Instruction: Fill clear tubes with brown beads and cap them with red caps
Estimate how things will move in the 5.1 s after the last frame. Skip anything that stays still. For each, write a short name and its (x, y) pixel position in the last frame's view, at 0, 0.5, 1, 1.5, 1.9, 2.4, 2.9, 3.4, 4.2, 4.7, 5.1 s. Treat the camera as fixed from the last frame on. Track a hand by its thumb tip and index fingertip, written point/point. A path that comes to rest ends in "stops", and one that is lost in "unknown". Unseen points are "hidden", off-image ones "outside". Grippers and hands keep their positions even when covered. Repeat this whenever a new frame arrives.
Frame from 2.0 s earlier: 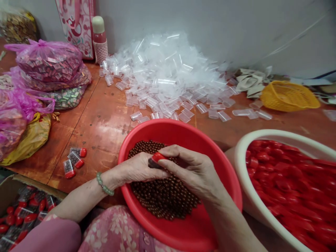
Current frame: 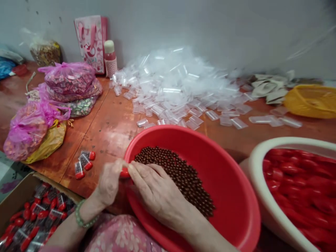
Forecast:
clear tube of brown beads: (123, 176) hidden hidden hidden (94, 167) stops
red cap: (124, 171) hidden hidden hidden (98, 161) stops
clear plastic tube: hidden hidden hidden (140, 128) (163, 154) (163, 147) (161, 145) (162, 159) (170, 164) (171, 164) (175, 165)
handful of brown beads: hidden hidden hidden (173, 159) (182, 158) (176, 158) (180, 152) (189, 152) (186, 155) (194, 157) (191, 156)
left hand: (124, 167)/(128, 173) (124, 135)/(125, 134) (144, 125)/(146, 124) (144, 132)/(148, 124) (182, 160)/(173, 158) (168, 134)/(163, 140) (166, 151)/(164, 141) (167, 167)/(169, 164) (177, 178)/(177, 172) (183, 178)/(179, 170) (190, 179)/(183, 177)
right hand: (140, 184)/(129, 169) (158, 167)/(154, 163) (146, 159)/(153, 158) (167, 144)/(164, 151) (183, 141)/(175, 150) (180, 138)/(172, 149) (184, 133)/(176, 145) (193, 130)/(182, 142) (197, 137)/(189, 144) (199, 146)/(192, 150) (206, 143)/(190, 148)

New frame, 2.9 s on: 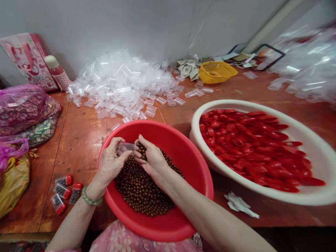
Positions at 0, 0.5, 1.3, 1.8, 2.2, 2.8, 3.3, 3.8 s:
clear plastic tube: (126, 148) (132, 161) (137, 164) (135, 165) (139, 165) (135, 163) (134, 166) (132, 159)
handful of brown beads: (141, 150) (146, 148) (141, 154) (149, 152) (143, 155) hidden hidden hidden
left hand: (132, 152)/(128, 144) (138, 167)/(140, 162) (146, 175)/(145, 169) (146, 176)/(144, 167) (150, 175)/(149, 173) (147, 175)/(148, 166) (143, 175)/(143, 168) (141, 171)/(143, 164)
right hand: (138, 133)/(137, 144) (142, 129)/(140, 141) (142, 136)/(141, 143) (148, 142)/(147, 146) (148, 141)/(141, 147) (154, 145)/(140, 146) (157, 145)/(147, 152) (140, 155)/(141, 155)

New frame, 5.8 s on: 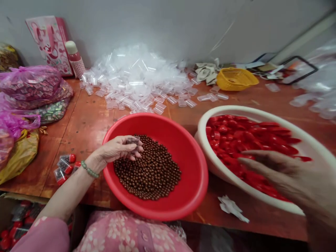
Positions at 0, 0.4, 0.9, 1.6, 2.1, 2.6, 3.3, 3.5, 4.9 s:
clear plastic tube: (133, 142) (146, 167) (145, 181) (142, 178) (147, 182) (143, 178) (144, 177) (144, 172) (118, 182)
red cap: hidden (176, 172) (164, 189) (157, 175) (150, 176) (144, 172) (144, 171) (143, 166) hidden
left hand: (139, 147)/(141, 144) (159, 164)/(154, 161) (161, 178)/(154, 168) (164, 181)/(158, 174) (166, 191)/(154, 192) (165, 190)/(150, 193) (167, 194)/(149, 190) (167, 187)/(154, 187) (125, 162)/(136, 158)
right hand: (237, 156)/(241, 156) (178, 168)/(180, 165) (162, 187)/(162, 186) (158, 172)/(154, 160) (156, 176)/(151, 170) (155, 176)/(150, 173) (157, 179)/(152, 174) (144, 190)/(147, 164) (127, 185)/(124, 162)

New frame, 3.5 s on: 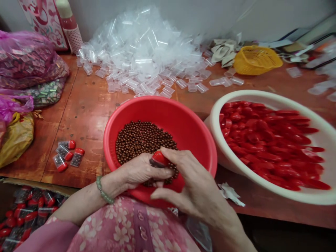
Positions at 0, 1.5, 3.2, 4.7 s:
clear plastic tube: (157, 163) (137, 174) hidden (65, 152)
red cap: (160, 157) hidden hidden (72, 146)
left hand: (179, 178)/(162, 177) (132, 151)/(143, 147) (108, 116)/(109, 120) unknown
right hand: (152, 180)/(156, 153) (133, 174)/(131, 151) (128, 157)/(127, 157) (157, 105)/(152, 114)

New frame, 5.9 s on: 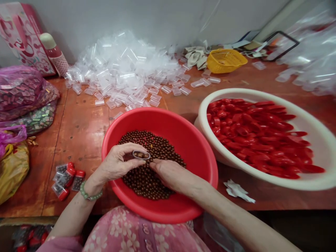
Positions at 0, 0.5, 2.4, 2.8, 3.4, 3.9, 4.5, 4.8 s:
clear plastic tube: (141, 155) (140, 156) (138, 151) (142, 149) (145, 156) (147, 160) (153, 170) (154, 170)
red cap: hidden hidden hidden hidden (167, 162) (164, 162) (160, 161) (158, 163)
left hand: (145, 162)/(149, 156) (145, 164)/(148, 157) (148, 156)/(151, 153) (156, 154)/(151, 148) (163, 158)/(157, 152) (164, 164)/(160, 156) (174, 178)/(167, 176) (175, 178)/(163, 182)
right hand: (161, 173)/(151, 173) (157, 153)/(151, 150) unknown

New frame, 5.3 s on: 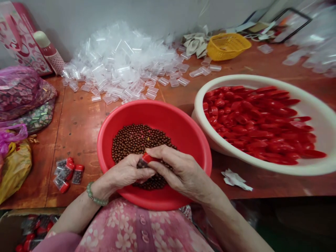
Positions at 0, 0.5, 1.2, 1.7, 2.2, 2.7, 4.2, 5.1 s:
clear plastic tube: (143, 164) (145, 163) (145, 176) (54, 189) (65, 174) hidden hidden hidden
red cap: (148, 157) (147, 157) (88, 173) (54, 183) (64, 169) (65, 172) hidden hidden
left hand: (162, 171)/(147, 179) (164, 173)/(155, 176) (138, 147)/(151, 177) (64, 176)/(68, 175) (67, 166)/(66, 161) (68, 168)/(72, 165) (75, 225)/(75, 220) (108, 102)/(100, 92)
right hand: (150, 164)/(144, 156) (142, 173)/(142, 150) (136, 181)/(135, 153) (100, 221)/(84, 195) (77, 195)/(79, 161) (71, 181)/(66, 164) (153, 173)/(147, 165) (156, 102)/(151, 101)

